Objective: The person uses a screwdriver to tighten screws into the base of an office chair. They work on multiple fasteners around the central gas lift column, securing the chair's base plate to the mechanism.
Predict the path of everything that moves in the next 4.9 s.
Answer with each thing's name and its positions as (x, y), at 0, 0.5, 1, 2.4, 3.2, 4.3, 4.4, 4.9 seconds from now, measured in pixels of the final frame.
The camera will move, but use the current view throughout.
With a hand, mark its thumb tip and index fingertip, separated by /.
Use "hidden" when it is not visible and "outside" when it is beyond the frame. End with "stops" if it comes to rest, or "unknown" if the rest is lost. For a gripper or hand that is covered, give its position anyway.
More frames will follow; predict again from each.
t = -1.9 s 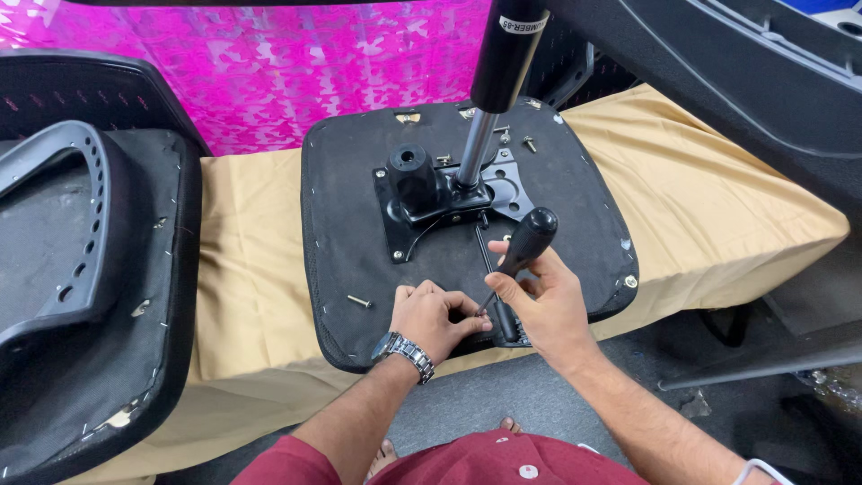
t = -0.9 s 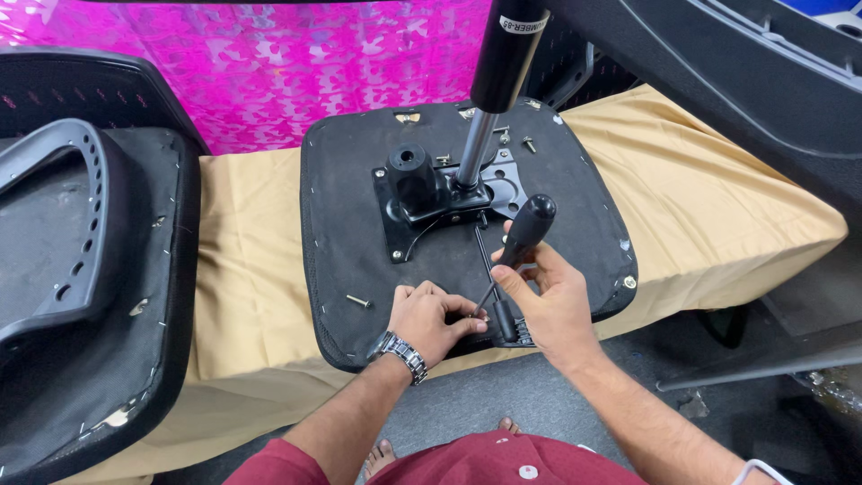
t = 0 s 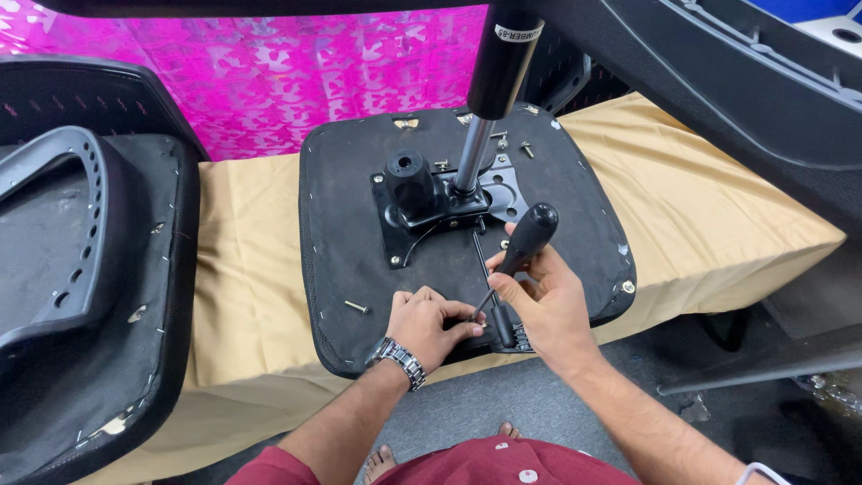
right hand: (494, 281)/(505, 232) (504, 275)/(508, 229) (500, 277)/(503, 238) (499, 280)/(505, 243) (499, 278)/(507, 236) (493, 277)/(501, 241) (487, 280)/(491, 251) (494, 275)/(501, 238)

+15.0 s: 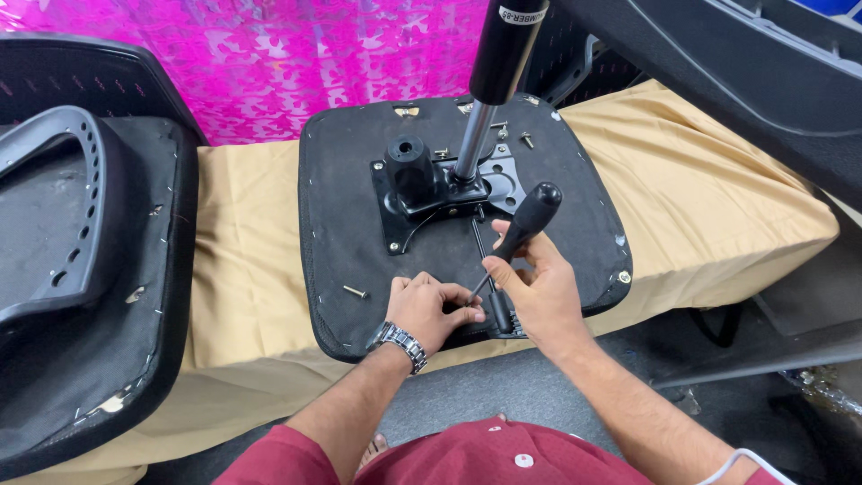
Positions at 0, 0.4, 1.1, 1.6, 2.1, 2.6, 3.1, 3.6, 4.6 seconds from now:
black-handled screwdriver: (520, 232) (519, 237) (576, 216) (618, 265) (612, 259) (597, 248) (605, 250) (616, 243) (603, 221)
metal screw: (471, 299) (472, 297) hidden hidden (472, 284) (480, 282) (475, 274) (488, 290) (488, 290)
left hand: (485, 317)/(473, 307) (486, 314)/(470, 306) (472, 290)/(471, 289) (465, 278)/(460, 268) (459, 286)/(453, 270) (458, 283)/(451, 278) (445, 272)/(440, 270) (429, 292)/(427, 284) (438, 319)/(437, 308)
right hand: (486, 264)/(496, 226) (487, 268)/(501, 226) (563, 224)/(569, 204) (620, 257)/(618, 255) (611, 255)/(605, 255) (591, 248)/(584, 246) (600, 247)/(604, 244) (604, 247)/(610, 232) (597, 224)/(596, 209)

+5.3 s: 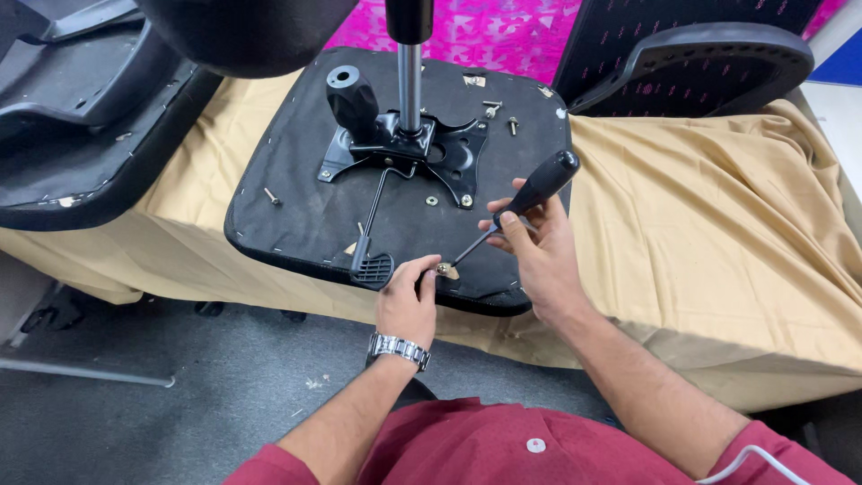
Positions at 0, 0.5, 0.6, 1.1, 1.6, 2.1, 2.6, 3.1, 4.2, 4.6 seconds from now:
black-handled screwdriver: (521, 203) (505, 200) (504, 200) (471, 208) (456, 197) (465, 190) (473, 189) (460, 190) (447, 191) (464, 188)
left hand: (431, 269)/(434, 255) (438, 268)/(438, 254) (438, 268)/(437, 255) (444, 266)/(442, 252) (454, 264)/(447, 259) (461, 258)/(450, 252) (467, 233)/(458, 216) (465, 215)/(445, 198) (456, 218)/(446, 199) (460, 224)/(447, 204)
right hand: (507, 214)/(516, 182) (489, 217)/(496, 182) (490, 216)/(495, 182) (461, 231)/(460, 185) (443, 227)/(443, 203) (443, 220)/(450, 198) (461, 215)/(470, 191) (449, 211)/(460, 172) (439, 218)/(447, 179) (445, 217)/(448, 183)

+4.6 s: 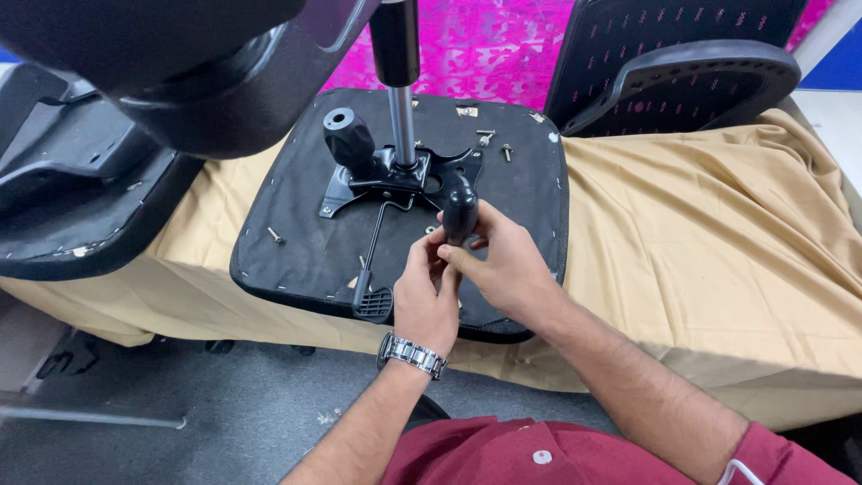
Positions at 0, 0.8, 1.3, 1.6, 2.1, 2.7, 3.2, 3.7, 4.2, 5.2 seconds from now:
black-handled screwdriver: (458, 222) (459, 227) (459, 232) (451, 227) (461, 233) (442, 231) (446, 231) (463, 230) (450, 222) (461, 238)
left hand: (456, 257)/(444, 238) (453, 263)/(451, 256) (451, 264)/(445, 262) (447, 268)/(450, 264) (453, 265)/(442, 259) (450, 266)/(440, 249) (457, 262)/(445, 256) (451, 268)/(444, 264) (454, 264)/(448, 253) (456, 268)/(448, 266)
right hand: (439, 251)/(442, 219) (442, 254)/(442, 225) (434, 266)/(445, 243) (435, 261)/(435, 230) (437, 261)/(444, 241) (432, 258)/(445, 226) (432, 268)/(431, 240) (438, 260)/(447, 236) (440, 253)/(447, 220) (435, 264)/(441, 241)

